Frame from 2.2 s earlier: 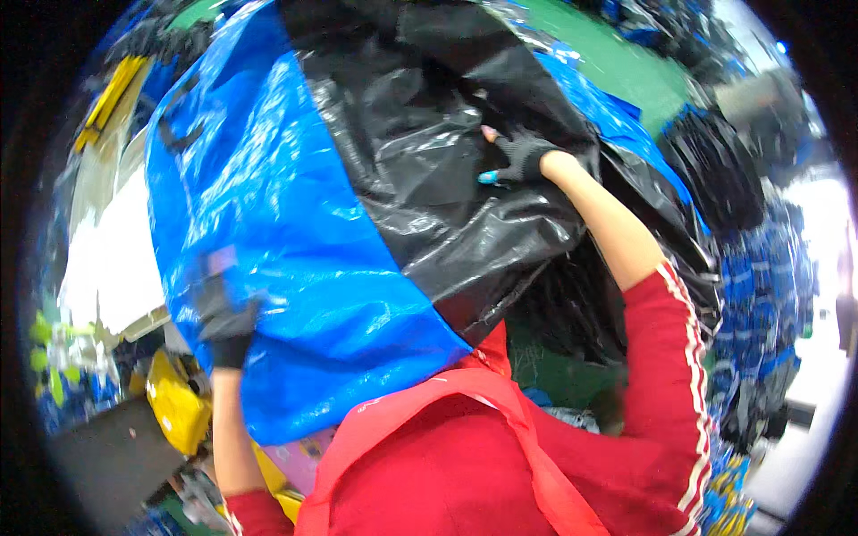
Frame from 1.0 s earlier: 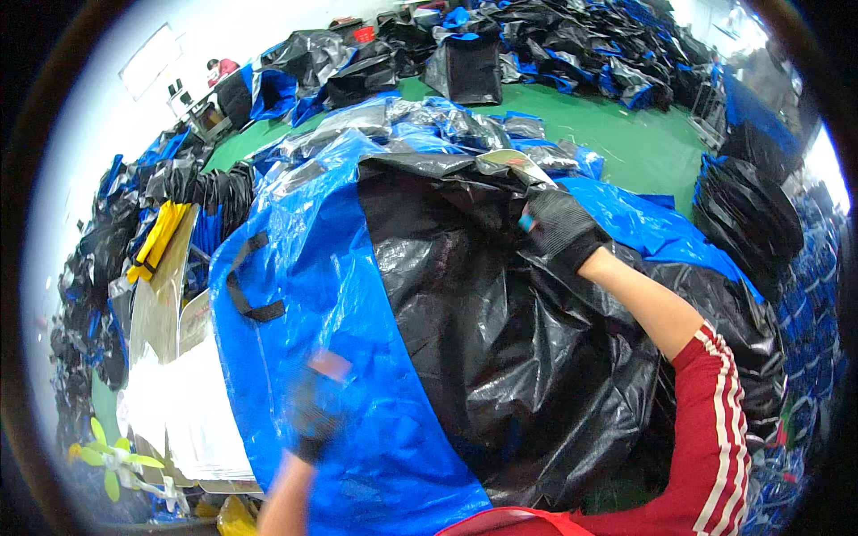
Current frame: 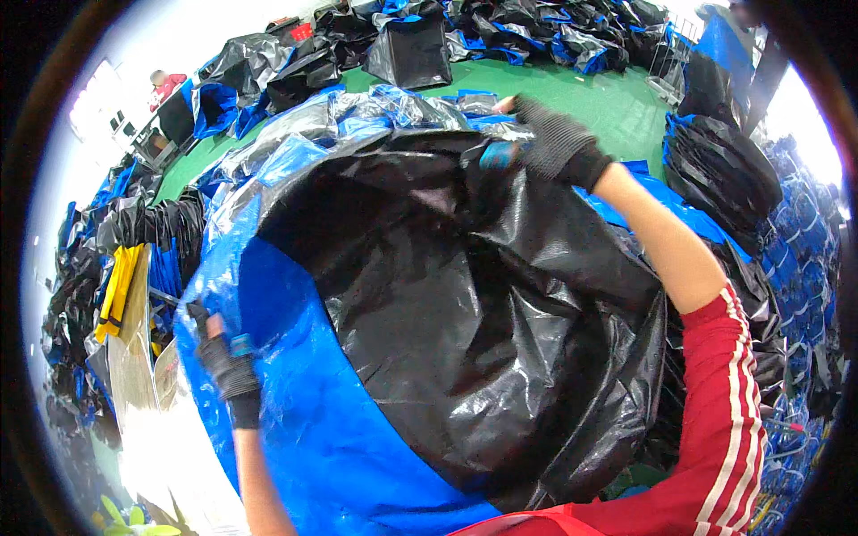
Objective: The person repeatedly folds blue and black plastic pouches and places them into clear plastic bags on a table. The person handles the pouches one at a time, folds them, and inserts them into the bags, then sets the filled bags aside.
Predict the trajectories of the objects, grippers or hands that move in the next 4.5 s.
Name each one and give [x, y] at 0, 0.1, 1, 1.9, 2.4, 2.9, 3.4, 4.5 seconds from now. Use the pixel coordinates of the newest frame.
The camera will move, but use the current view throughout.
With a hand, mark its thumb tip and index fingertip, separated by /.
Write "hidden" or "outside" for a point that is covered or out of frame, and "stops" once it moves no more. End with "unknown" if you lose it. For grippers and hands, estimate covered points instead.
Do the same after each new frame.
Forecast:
blue and black pouch: [395, 342] [406, 348] [429, 340] [459, 431] [449, 448] [478, 456] [489, 444] [511, 431]
left hand: [238, 338]/[217, 319] [338, 318]/[315, 283] [493, 307]/[480, 259] [416, 464]/[397, 418] [347, 500]/[319, 482] [278, 507]/[272, 484] [394, 500]/[374, 461] [584, 413]/[583, 366]
right hand: [507, 150]/[512, 116] [478, 203]/[480, 139] [562, 185]/[556, 147] [623, 435]/[603, 416] [614, 456]/[586, 456] [617, 458]/[599, 450] [557, 416]/[548, 380] [677, 319]/[686, 311]

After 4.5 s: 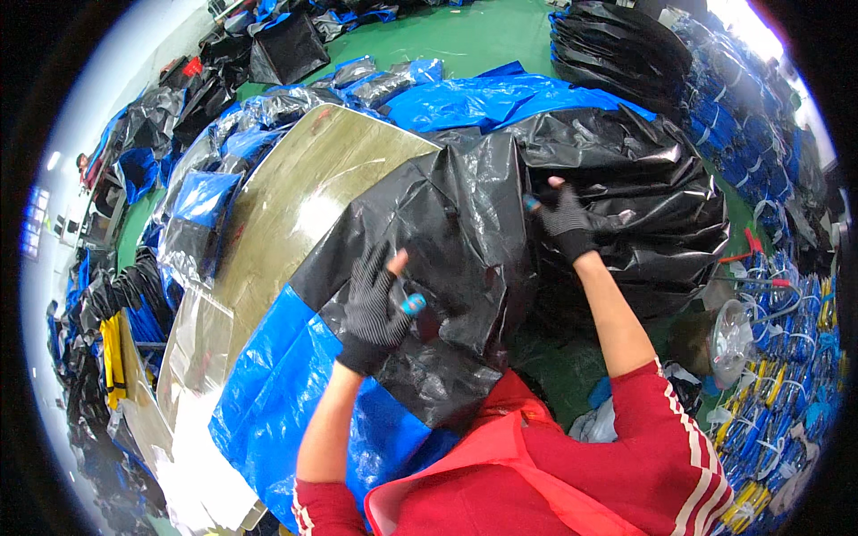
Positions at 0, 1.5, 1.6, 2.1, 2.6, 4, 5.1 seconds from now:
blue and black pouch: [369, 328] [375, 340] [371, 345] [363, 368] [357, 353] [355, 340] [349, 331]
left hand: [419, 295]/[401, 253] [422, 266]/[406, 226] [418, 268]/[404, 227] [361, 319]/[341, 286] [360, 350]/[340, 325] [317, 373]/[285, 344] [400, 308]/[358, 267]
right hand: [532, 185]/[548, 176] [500, 318]/[465, 296] [490, 309]/[463, 308] [480, 295]/[479, 282] [377, 248]/[383, 227] [394, 217]/[411, 195] [421, 191]/[408, 176]

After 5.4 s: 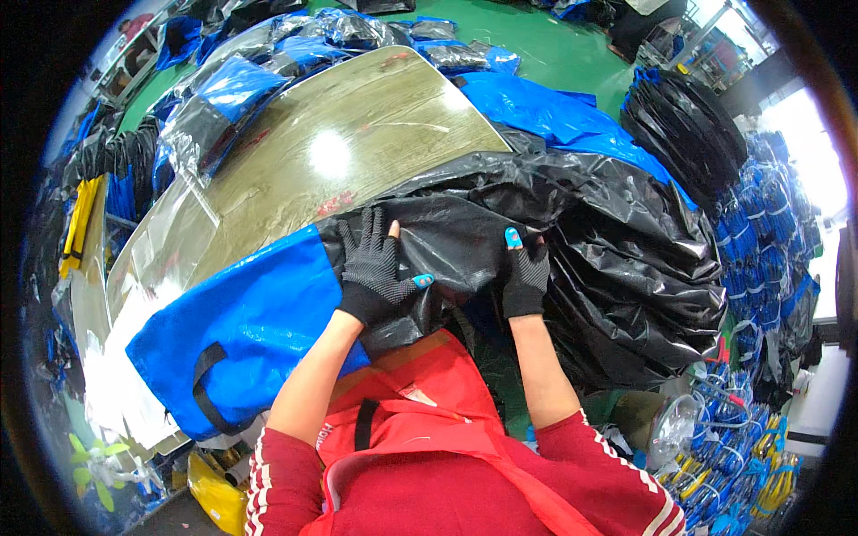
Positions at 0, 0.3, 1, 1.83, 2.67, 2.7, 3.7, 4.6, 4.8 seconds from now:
blue and black pouch: [335, 295] [292, 318] [292, 333] [280, 346] [347, 293] [349, 292] [371, 246] [448, 266] [386, 255]
clear plastic bag: [172, 241] [172, 241] [172, 241] [172, 241] [172, 241] [172, 241] [172, 241] [225, 323] [236, 319]
left hand: [424, 280]/[388, 221] [432, 276]/[419, 234] [336, 303]/[307, 259] [183, 418]/[189, 400] [380, 249]/[370, 218] [379, 251]/[369, 221] [319, 322]/[298, 296] [264, 394]/[260, 371] [246, 320]/[234, 314]
right hand: [507, 228]/[536, 228] [365, 301]/[339, 270] [329, 279]/[336, 230] [270, 354]/[256, 325] [392, 331]/[410, 300] [400, 305]/[427, 269] [442, 292]/[446, 272] [503, 268]/[496, 250] [448, 244]/[450, 239]

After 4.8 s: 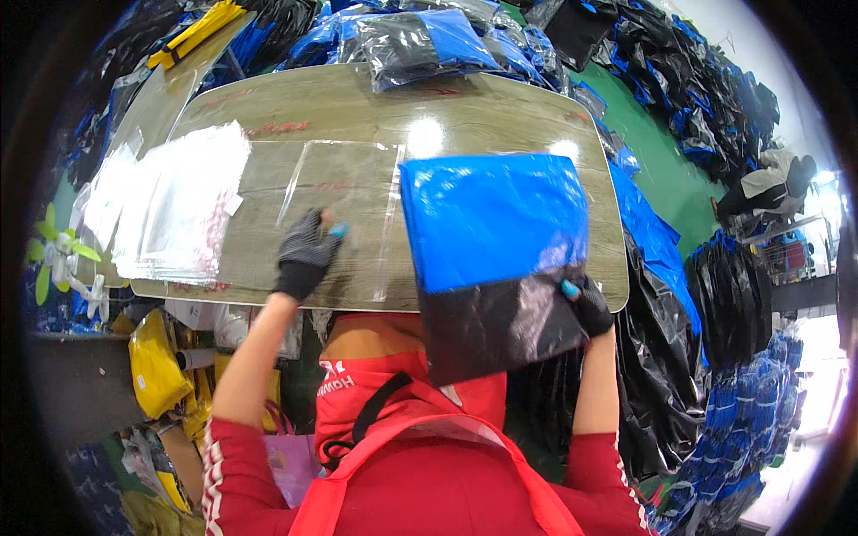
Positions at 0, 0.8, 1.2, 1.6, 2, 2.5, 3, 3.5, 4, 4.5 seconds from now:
blue and black pouch: [499, 261] [497, 306] [483, 313] [495, 314] [495, 311] [442, 313] [393, 344] [389, 342] [398, 353] [407, 360]
clear plastic bag: [335, 221] [331, 212] [345, 209] [345, 205] [335, 205] [329, 199] [345, 206] [405, 201] [420, 217] [444, 247]
left hand: [340, 230]/[327, 216] [383, 238]/[381, 220] [481, 296]/[480, 245] [404, 236]/[400, 223] [381, 261]/[374, 256] [367, 240]/[362, 237] [362, 287]/[359, 274] [321, 260]/[310, 242] [334, 278]/[338, 276] [346, 306]/[351, 291]
right hand: [558, 285]/[553, 281] [562, 309]/[548, 292] [535, 316]/[527, 297] [553, 320]/[546, 291] [555, 313]/[546, 296] [496, 331]/[497, 296] [439, 247]/[436, 254] [468, 275]/[471, 271] [490, 315]/[489, 295] [488, 334]/[487, 316]

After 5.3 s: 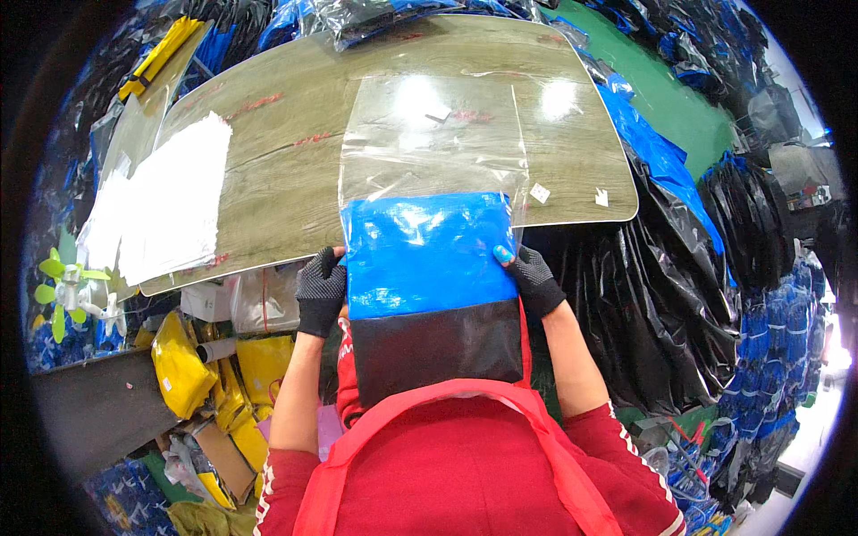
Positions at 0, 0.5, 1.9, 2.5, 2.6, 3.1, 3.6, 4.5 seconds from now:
blue and black pouch: [432, 295] [432, 297] [435, 284] [420, 278] [409, 251] [452, 178] [412, 134] [414, 201]
clear plastic bag: [432, 181] [434, 200] [428, 248] [416, 243] [403, 225] [452, 178] [412, 134] [413, 142]
left hand: [344, 264]/[345, 251] [330, 282]/[338, 273] [381, 360]/[386, 321] [357, 354]/[364, 328] [359, 338]/[363, 312] [388, 231]/[374, 149] [273, 118]/[314, 92] [211, 47]/[239, 54]
right hand: [502, 250]/[491, 250] [490, 340]/[488, 319] [496, 302]/[490, 275] [490, 364]/[492, 323] [525, 335]/[507, 289] [482, 246]/[487, 180] [561, 104]/[551, 100] [604, 58]/[604, 35]

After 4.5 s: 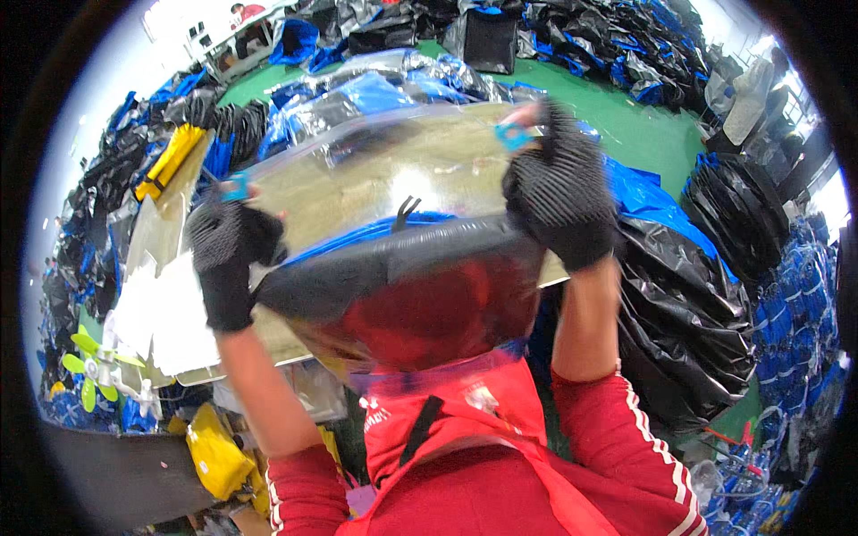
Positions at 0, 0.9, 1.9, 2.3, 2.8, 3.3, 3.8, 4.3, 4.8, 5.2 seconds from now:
blue and black pouch: [409, 295] [432, 350] [433, 353] [429, 355] [429, 346] [364, 93] [369, 107] hidden hidden hidden
clear plastic bag: [399, 248] [428, 328] [431, 337] [429, 353] [426, 344] [366, 91] [368, 109] hidden hidden hidden
blue and black pouch: [657, 228] [657, 228] [657, 228] [657, 228] [657, 228] [657, 228] [659, 220] [503, 260] [488, 278] [482, 258]
left hand: [238, 190]/[257, 193] [338, 256]/[350, 257] [329, 252]/[339, 254] [333, 333]/[345, 324] [409, 341]/[399, 304] [329, 291]/[300, 263] [362, 329]/[354, 308] [287, 200]/[317, 193] [294, 239]/[293, 231] [325, 219]/[320, 203]
right hand: [513, 149]/[511, 127] [476, 210]/[481, 204] [505, 186]/[503, 181] [514, 298]/[499, 296] [461, 315]/[478, 269] [429, 104]/[436, 92] [649, 175]/[656, 179] [580, 418]/[566, 419] [643, 269]/[665, 263] [660, 240]/[672, 233]

